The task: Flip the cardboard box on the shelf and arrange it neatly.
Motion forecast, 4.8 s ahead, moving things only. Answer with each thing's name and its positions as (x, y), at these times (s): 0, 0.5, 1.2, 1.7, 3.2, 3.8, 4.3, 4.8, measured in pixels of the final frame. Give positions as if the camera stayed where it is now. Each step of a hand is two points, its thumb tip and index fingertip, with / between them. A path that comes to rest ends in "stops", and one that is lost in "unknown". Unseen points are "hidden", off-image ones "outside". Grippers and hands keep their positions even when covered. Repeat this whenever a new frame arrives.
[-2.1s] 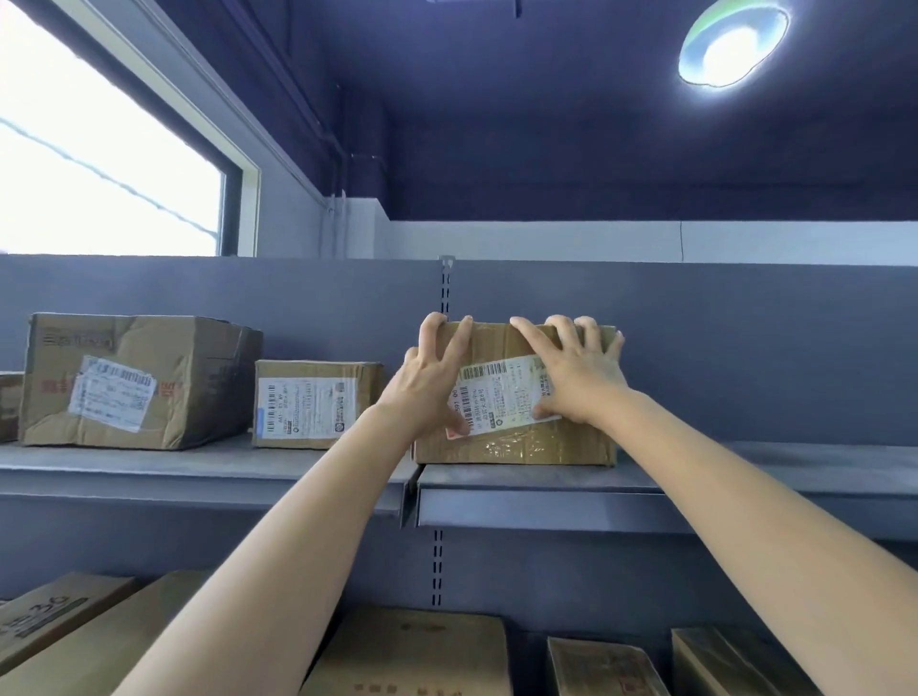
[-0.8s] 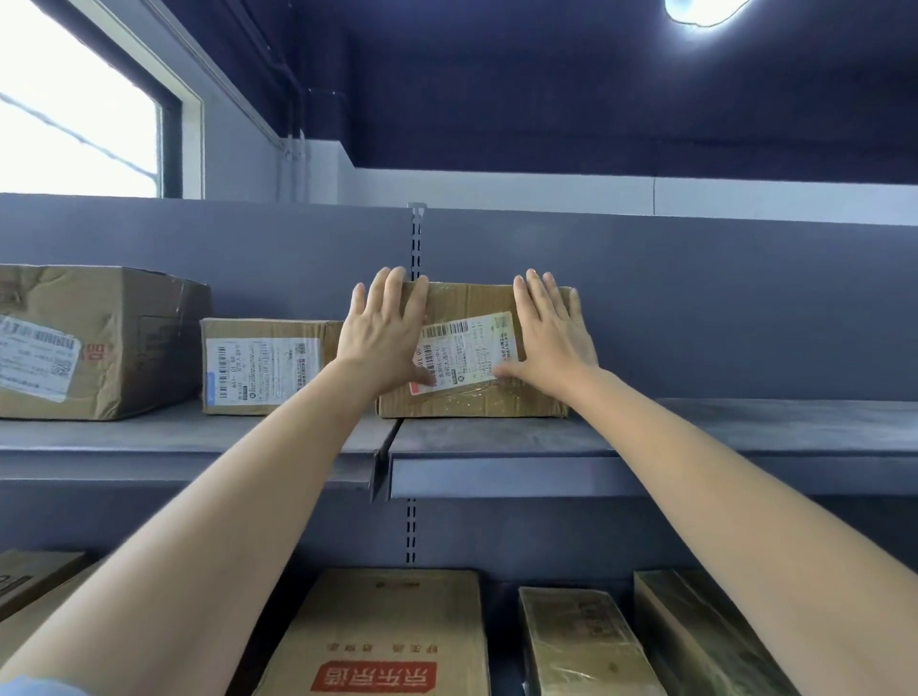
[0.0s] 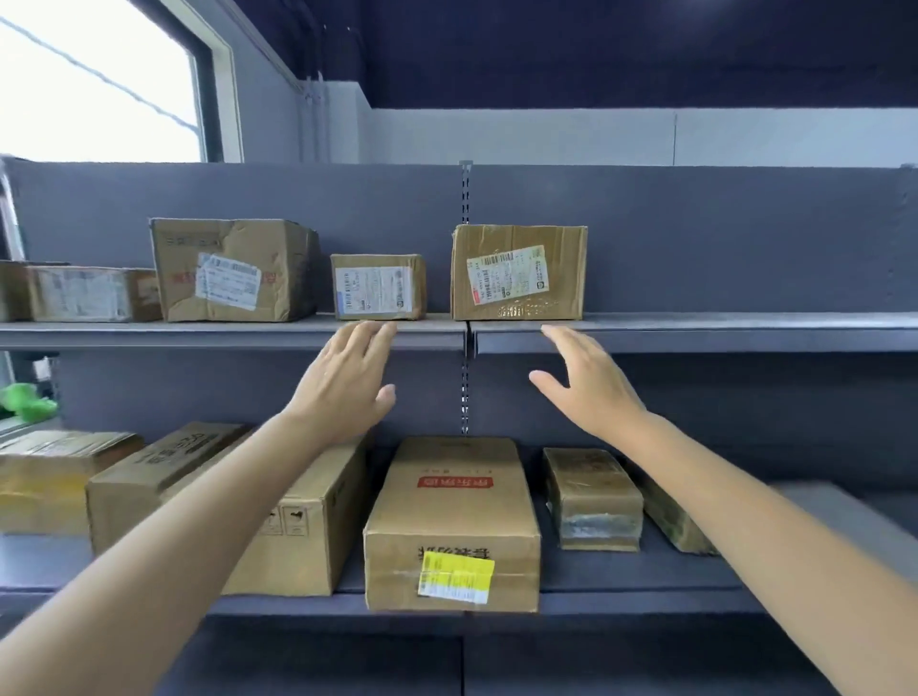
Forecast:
small cardboard box with yellow tape: (60, 481) (60, 481) (60, 481) (43, 483) (43, 504) (0, 516) outside (7, 512)
left hand: (388, 385)/(385, 324) (163, 594)/(169, 508) outside outside outside outside outside outside
right hand: (533, 367)/(544, 322) (381, 566)/(404, 503) outside (17, 456)/(50, 430) (18, 513)/(48, 488) (8, 451)/(11, 427) (5, 436)/(28, 409) (17, 492)/(49, 479)

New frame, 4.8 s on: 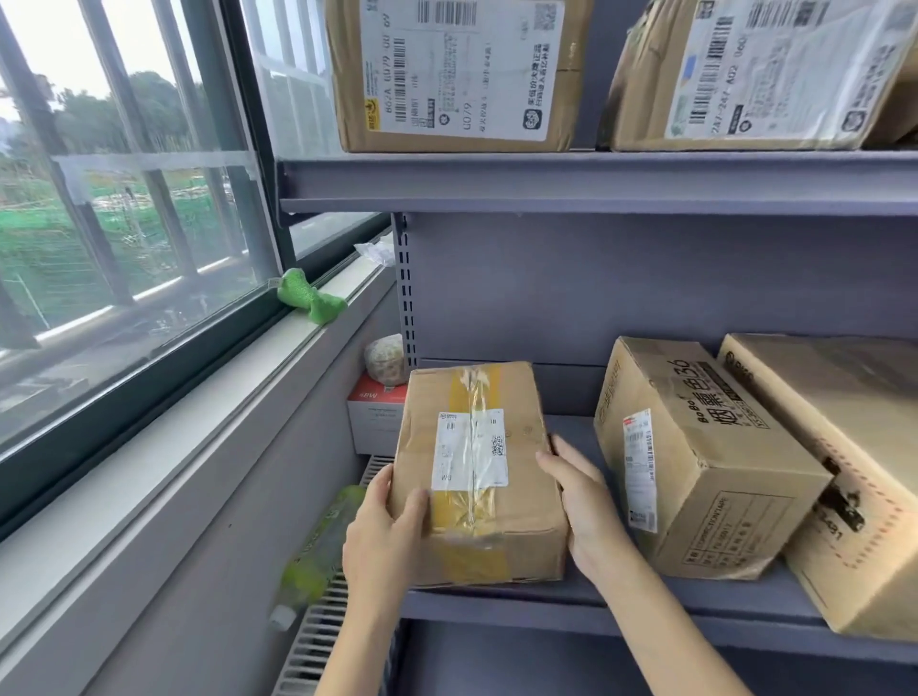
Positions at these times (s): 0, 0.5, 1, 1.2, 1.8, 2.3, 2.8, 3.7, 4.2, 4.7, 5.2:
narrow cardboard box with black handwriting: (706, 456) (706, 456) (706, 456) (706, 456) (701, 451) (694, 448) (722, 457) (692, 452) (728, 503) (828, 609) outside
left hand: (421, 484)/(397, 455) (429, 469)/(413, 440) (435, 459)/(404, 419) (507, 456)/(497, 420) (662, 499)/(682, 472) (623, 512)/(618, 467) (678, 514)/(627, 476) (653, 570)/(592, 470) (660, 587)/(620, 483) outside/(712, 592) outside
right hand: (528, 456)/(530, 429) (526, 474)/(538, 425) (575, 469)/(570, 425) (734, 472)/(720, 441) (687, 474)/(758, 417) (683, 467)/(763, 434) (828, 552)/(889, 510) outside/(832, 544) outside/(790, 581) outside unknown

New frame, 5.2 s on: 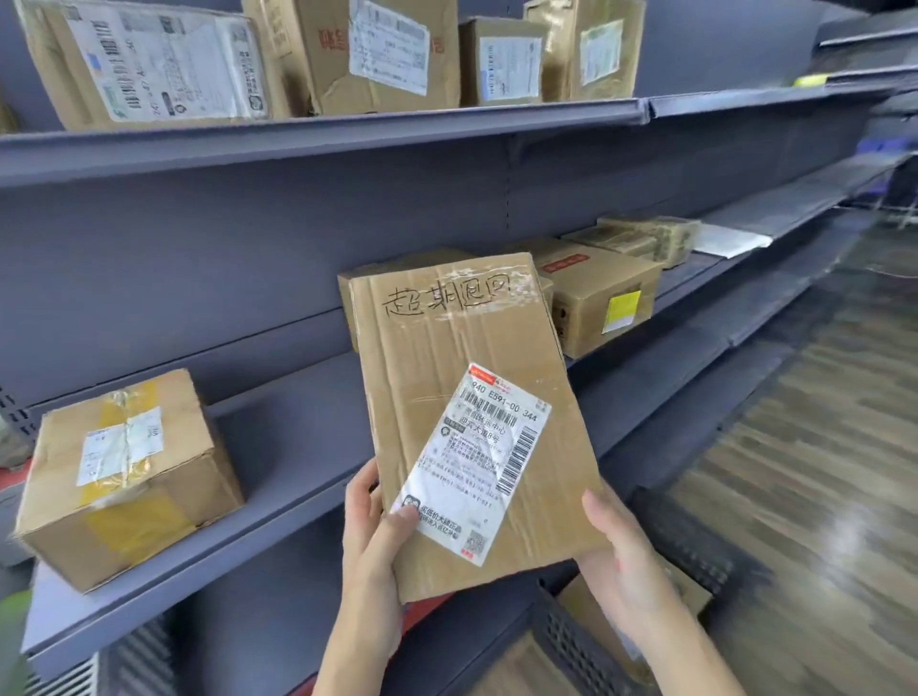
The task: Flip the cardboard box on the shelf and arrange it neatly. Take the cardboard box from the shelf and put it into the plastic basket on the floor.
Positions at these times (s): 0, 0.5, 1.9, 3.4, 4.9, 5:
narrow cardboard box with black handwriting: (473, 423) (917, 538) (704, 371) (659, 561) (711, 484) (711, 484)
left hand: (420, 516)/(406, 455) (912, 645)/(801, 550) (726, 396)/(695, 388) (675, 579)/(660, 583) (664, 471)/(642, 468) (664, 449)/(636, 433)
right hand: (582, 506)/(541, 458) outside (757, 389)/(749, 387) (692, 559)/(690, 543) (679, 456)/(658, 453) (679, 435)/(655, 426)

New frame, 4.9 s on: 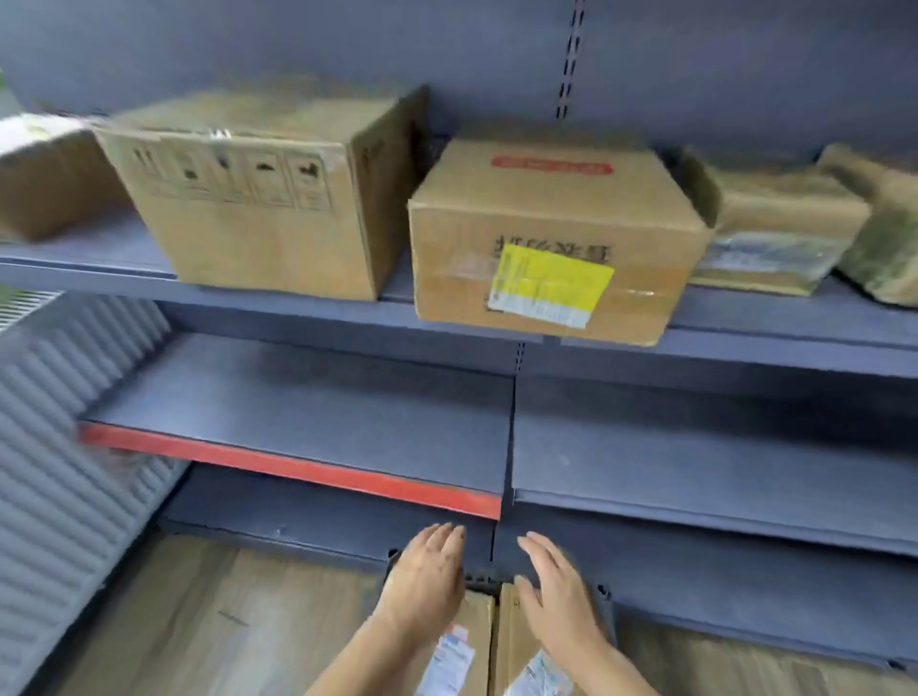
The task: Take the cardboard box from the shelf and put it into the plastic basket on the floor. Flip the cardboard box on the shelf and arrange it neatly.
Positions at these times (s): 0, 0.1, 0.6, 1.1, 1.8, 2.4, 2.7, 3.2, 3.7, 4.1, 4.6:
large cardboard box with handling symbols: (265, 187) (265, 187) (265, 187) (265, 187) (279, 168) (240, 168) (86, 115) (147, 161) (142, 152) (182, 174) (261, 197)
left hand: (451, 563)/(460, 536) (426, 530)/(437, 479) (122, 388)/(139, 311) outside (85, 74)/(93, 84) (25, 38)/(68, 58) outside outside outside outside/(24, 66) (111, 246)/(153, 282)
right hand: (515, 574)/(515, 544) (494, 541)/(492, 500) (278, 374)/(286, 319) (115, 281)/(157, 223) (307, 113)/(364, 96) (246, 66)/(288, 74) (125, 52)/(74, 44) (233, 216)/(245, 227) outside outside (184, 28)/(248, 23)

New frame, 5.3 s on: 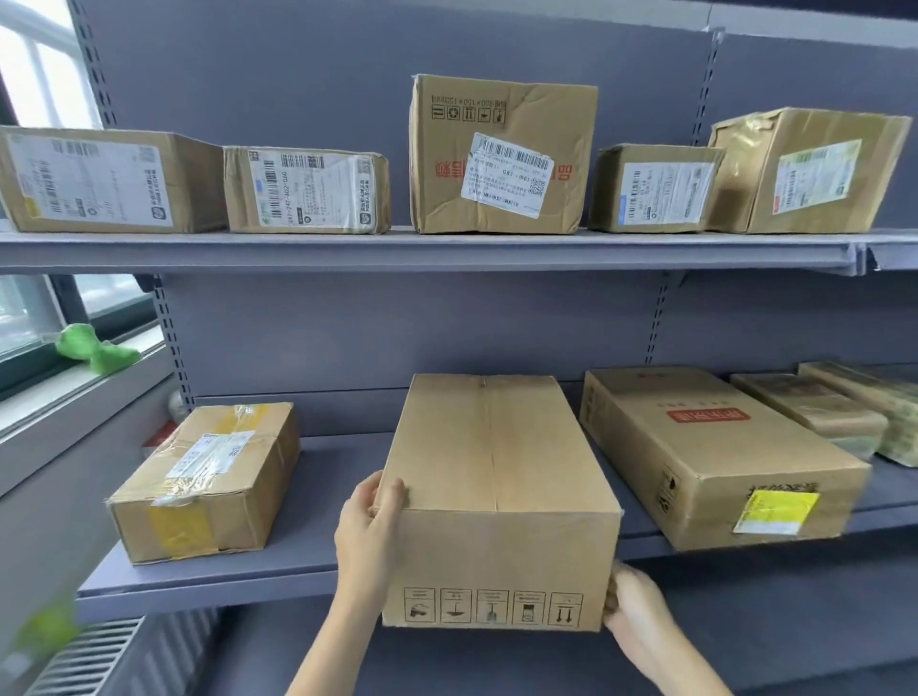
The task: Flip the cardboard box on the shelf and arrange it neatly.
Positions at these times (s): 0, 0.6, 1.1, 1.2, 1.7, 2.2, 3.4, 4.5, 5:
large cardboard box with handling symbols: (499, 499) (494, 502) (525, 488) (529, 482) (516, 479) (482, 464) (492, 429) (417, 471) (408, 460)
left hand: (402, 474)/(399, 469) (383, 494)/(402, 512) (418, 546)/(415, 546) (431, 548)/(415, 535) (406, 520)/(421, 515) (361, 490)/(386, 477) (380, 410)/(372, 360) (373, 513)/(334, 464) (369, 474)/(339, 456)
right hand: (593, 557)/(591, 577) (581, 476)/(566, 489) (649, 582)/(609, 533) (661, 601)/(615, 537) (592, 577)/(598, 517) (551, 570)/(596, 503) (611, 431)/(573, 404) (471, 512)/(498, 451) (449, 488)/(469, 420)

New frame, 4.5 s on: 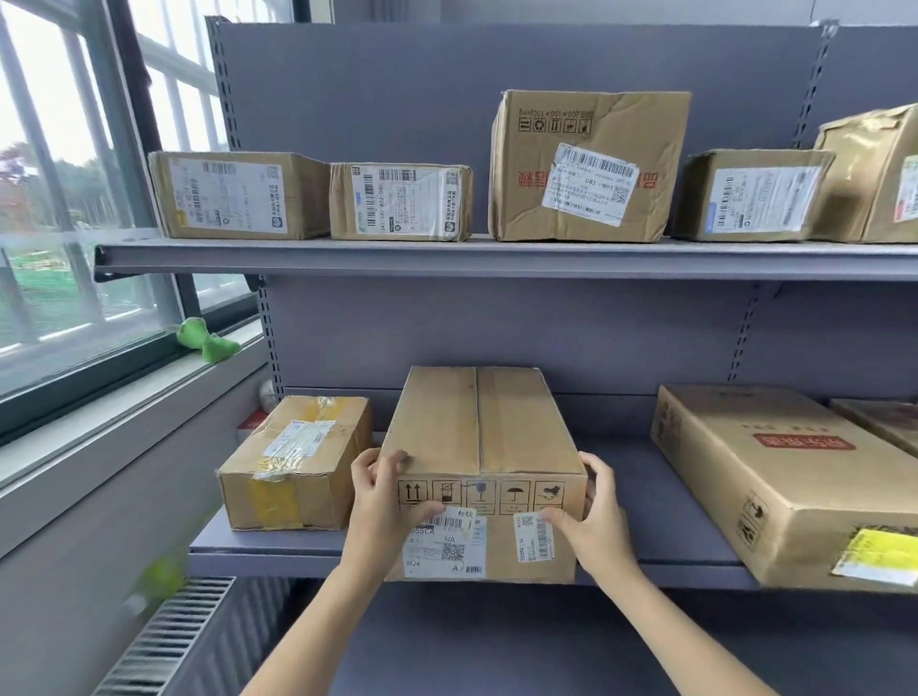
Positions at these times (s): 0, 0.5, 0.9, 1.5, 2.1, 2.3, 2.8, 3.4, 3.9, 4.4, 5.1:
large cardboard box with handling symbols: (482, 471) (473, 459) (464, 456) (461, 456) (434, 453) stops
cardboard box with red logo and yellow label: (796, 481) (796, 481) (796, 481) (796, 481) (796, 481) (796, 481) outside outside outside outside outside
left hand: (444, 505)/(409, 455) (442, 467)/(413, 448) (430, 461)/(402, 441) (446, 457)/(412, 446) (687, 518)/(678, 495) (762, 542)/(747, 506) (805, 515)/(723, 494) (828, 484)/(804, 478) (815, 483)/(741, 430) outside (741, 541)/(757, 550)
right hand: (539, 515)/(569, 456) (517, 488)/(538, 424) (504, 482)/(527, 419) (506, 481)/(535, 415) (839, 545)/(841, 509) outside outside outside (914, 572)/(881, 570) outside outside

